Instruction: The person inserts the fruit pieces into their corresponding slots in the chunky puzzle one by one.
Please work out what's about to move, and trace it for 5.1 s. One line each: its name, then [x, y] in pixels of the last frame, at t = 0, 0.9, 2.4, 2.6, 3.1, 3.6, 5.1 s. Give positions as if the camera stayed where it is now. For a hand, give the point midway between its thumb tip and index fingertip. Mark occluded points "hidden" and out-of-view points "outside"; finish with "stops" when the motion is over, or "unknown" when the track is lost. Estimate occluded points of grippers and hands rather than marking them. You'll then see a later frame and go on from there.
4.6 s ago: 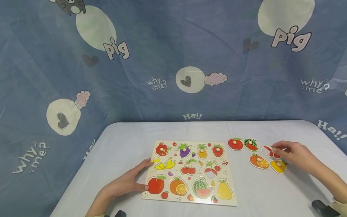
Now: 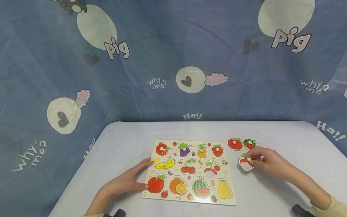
red and white lychee puzzle piece: [246, 163] [236, 165] [219, 171] [217, 171] [212, 171] stops
right hand: [242, 159] [232, 162] [215, 167] [213, 167] [208, 167] [206, 167] [213, 159]

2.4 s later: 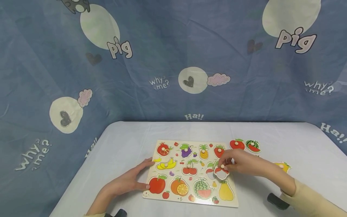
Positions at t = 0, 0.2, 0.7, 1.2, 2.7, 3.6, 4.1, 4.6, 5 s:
red and white lychee puzzle piece: [221, 172] [219, 172] [214, 172] stops
right hand: [217, 168] [215, 168] [210, 169] [208, 168] [215, 160] [227, 150] [229, 145] stops

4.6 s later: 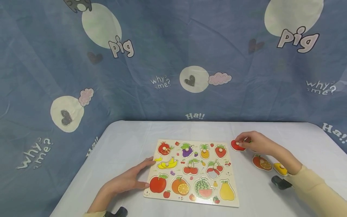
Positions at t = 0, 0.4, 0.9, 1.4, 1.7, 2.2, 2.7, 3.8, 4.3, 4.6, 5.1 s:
red apple puzzle piece: [238, 145] [238, 145] [238, 146] [237, 145] [236, 145] [231, 149] [224, 153] [210, 160] [201, 165] [195, 168] [187, 170]
right hand: [231, 144] [231, 145] [230, 145] [231, 144] [231, 144] [225, 147] [220, 152] [204, 160] [195, 162] [190, 166] [183, 168]

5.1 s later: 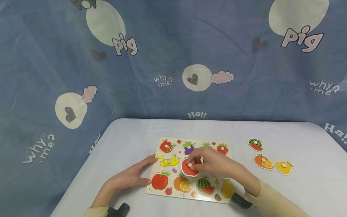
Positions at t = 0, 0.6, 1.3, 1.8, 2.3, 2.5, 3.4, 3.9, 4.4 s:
red apple puzzle piece: [190, 168] [182, 168] [170, 174] [164, 177] [160, 180] stops
right hand: [185, 166] [177, 167] [163, 172] [158, 174] [155, 177] [154, 178] [155, 179] [155, 178] [159, 173]

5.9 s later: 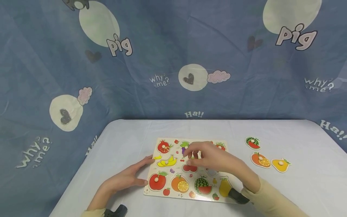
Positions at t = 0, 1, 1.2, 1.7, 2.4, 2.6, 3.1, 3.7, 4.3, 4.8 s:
right hand: [181, 159] [205, 159] [211, 160] [225, 160] [241, 160] [244, 160] [249, 158] stops

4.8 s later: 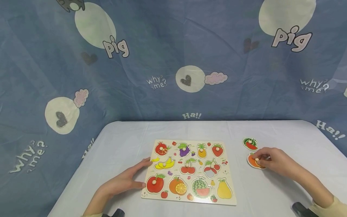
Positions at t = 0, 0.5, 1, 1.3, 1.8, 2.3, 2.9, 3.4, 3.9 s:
orange fruit puzzle piece: [256, 161] [254, 161] [250, 163] [249, 164] [245, 167] [240, 169] [233, 172] [224, 173] [215, 173]
right hand: [249, 160] [246, 161] [242, 162] [240, 164] [237, 166] [231, 168] [225, 171] [217, 172] [208, 172]

